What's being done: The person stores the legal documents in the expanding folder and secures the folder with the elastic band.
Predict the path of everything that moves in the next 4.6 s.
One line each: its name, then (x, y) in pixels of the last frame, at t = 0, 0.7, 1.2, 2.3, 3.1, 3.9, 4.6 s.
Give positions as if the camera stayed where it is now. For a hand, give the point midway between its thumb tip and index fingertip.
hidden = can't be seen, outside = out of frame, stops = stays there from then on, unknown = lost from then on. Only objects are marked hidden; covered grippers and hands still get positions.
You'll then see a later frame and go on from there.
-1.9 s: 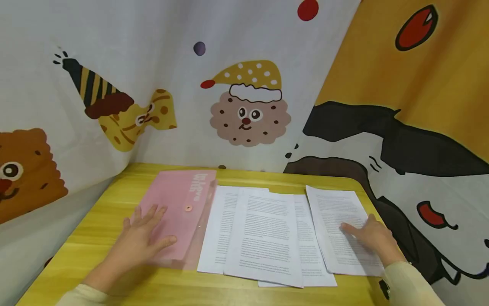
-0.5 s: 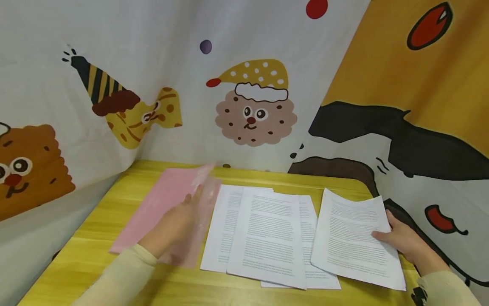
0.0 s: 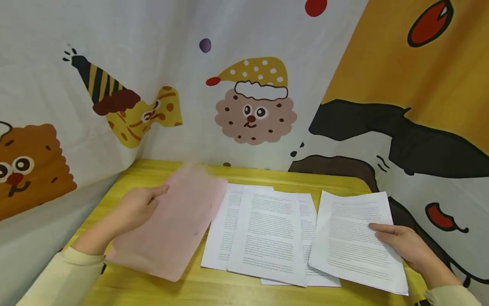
pink expanding folder: (174, 223) (187, 223) (192, 227) (190, 227) (187, 229) (187, 235) (185, 233)
printed white document: (357, 240) (354, 210) (340, 177) (280, 212) (262, 219) (253, 223) (244, 230)
left hand: (165, 193) (178, 193) (183, 197) (183, 199) (186, 198) (197, 201) (198, 197)
right hand: (375, 229) (374, 204) (356, 177) (297, 198) (278, 205) (266, 208) (259, 212)

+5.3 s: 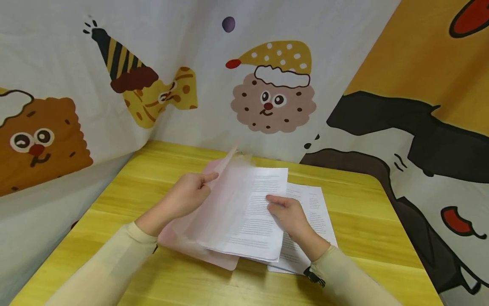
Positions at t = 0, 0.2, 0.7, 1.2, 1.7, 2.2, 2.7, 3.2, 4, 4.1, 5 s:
pink expanding folder: (205, 215) (209, 214) (212, 209) (212, 207) (215, 209) (213, 210) (210, 211) (211, 215) (207, 219) stops
printed white document: (246, 212) (236, 210) (231, 202) (226, 201) (224, 207) (227, 211) (230, 217) (221, 216) (218, 218) stops
printed white document: (293, 247) (293, 247) (293, 247) (293, 247) (293, 247) (293, 247) (286, 224) (292, 213) (311, 208) (304, 208) (286, 215)
left hand: (213, 181) (217, 181) (213, 177) (213, 179) (216, 178) (217, 184) (228, 200) (214, 191) (207, 191) (207, 191) (203, 191)
right hand: (268, 201) (257, 198) (257, 191) (250, 191) (249, 197) (318, 198) (308, 207) (312, 197) (316, 181) (312, 182) (306, 197)

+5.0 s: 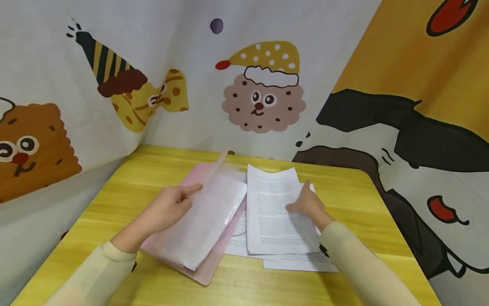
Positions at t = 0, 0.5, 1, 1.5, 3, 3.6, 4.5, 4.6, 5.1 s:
printed white document: (210, 219) (211, 220) (212, 221) (211, 221) (208, 220) (208, 221) (206, 230) (207, 232) (209, 241)
printed white document: (279, 212) (291, 222) (303, 203) (292, 204) (288, 207) (292, 204) (270, 213) (267, 215) (268, 219)
left hand: (197, 193) (198, 193) (198, 195) (198, 196) (195, 194) (194, 195) (205, 203) (210, 205) (219, 216)
right hand: (300, 194) (305, 198) (316, 189) (304, 190) (299, 193) (302, 190) (287, 197) (284, 199) (283, 202)

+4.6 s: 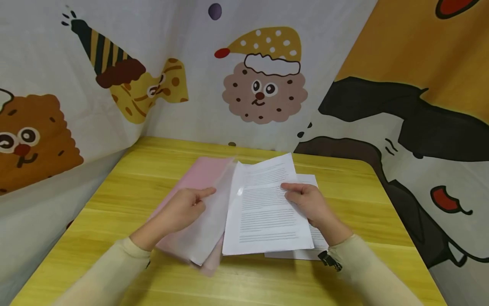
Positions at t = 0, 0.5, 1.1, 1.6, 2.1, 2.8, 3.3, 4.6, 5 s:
pink expanding folder: (197, 212) (194, 212) (197, 212) (203, 208) (210, 211) (221, 212) (204, 211) (209, 206) (205, 209)
printed white document: (265, 207) (264, 210) (266, 206) (253, 208) (244, 207) (236, 214) (226, 217) (221, 202) (221, 203)
printed white document: (313, 238) (313, 238) (313, 238) (313, 238) (313, 238) (313, 238) (313, 238) (355, 196) (321, 207)
left hand: (210, 197) (220, 207) (214, 198) (214, 190) (222, 189) (228, 188) (222, 197) (197, 179) (201, 181)
right hand: (285, 191) (283, 194) (284, 198) (275, 200) (266, 199) (240, 196) unknown

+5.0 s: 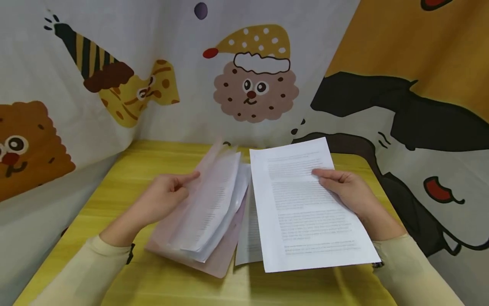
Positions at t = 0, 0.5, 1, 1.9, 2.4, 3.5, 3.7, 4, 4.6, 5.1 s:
pink expanding folder: (199, 211) (201, 214) (185, 210) (183, 206) (195, 211) (190, 216) (194, 214) stops
printed white document: (214, 204) (214, 209) (197, 205) (194, 203) (206, 207) hidden hidden hidden hidden hidden
printed white document: (306, 206) (273, 213) (268, 212) (282, 212) (308, 197) (241, 214) (233, 215) (228, 211) (228, 208) (222, 211)
left hand: (193, 183) (201, 189) (181, 186) (172, 182) (184, 186) (214, 197) (216, 195) (219, 194) (219, 192) (215, 194)
right hand: (319, 176) (297, 189) (292, 189) (311, 187) (327, 179) (272, 190) (263, 189) (249, 183) (246, 197) (237, 201)

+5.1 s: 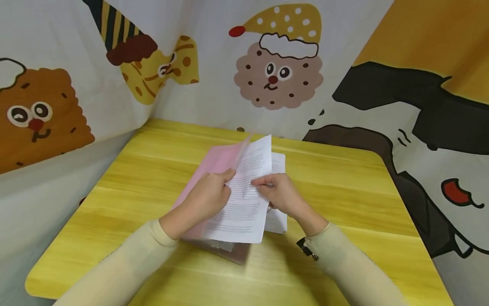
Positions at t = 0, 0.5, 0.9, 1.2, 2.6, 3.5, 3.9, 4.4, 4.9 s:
pink expanding folder: (211, 194) (226, 201) (206, 195) (204, 196) (202, 199) (205, 196) (205, 191) (210, 193) (222, 195)
printed white document: (244, 194) (236, 200) (221, 194) (222, 209) (212, 197) (212, 193) (217, 186) (224, 188) (232, 189)
printed white document: (277, 204) (277, 204) (277, 204) (265, 188) (295, 186) (286, 189) (274, 208) (265, 197) (260, 199)
left hand: (233, 178) (235, 177) (217, 176) (227, 189) (199, 174) (202, 173) (206, 168) (214, 169) (220, 171)
right hand: (253, 188) (254, 175) (292, 177) (280, 178) (310, 177) (303, 184) (288, 195) (271, 188) (262, 192)

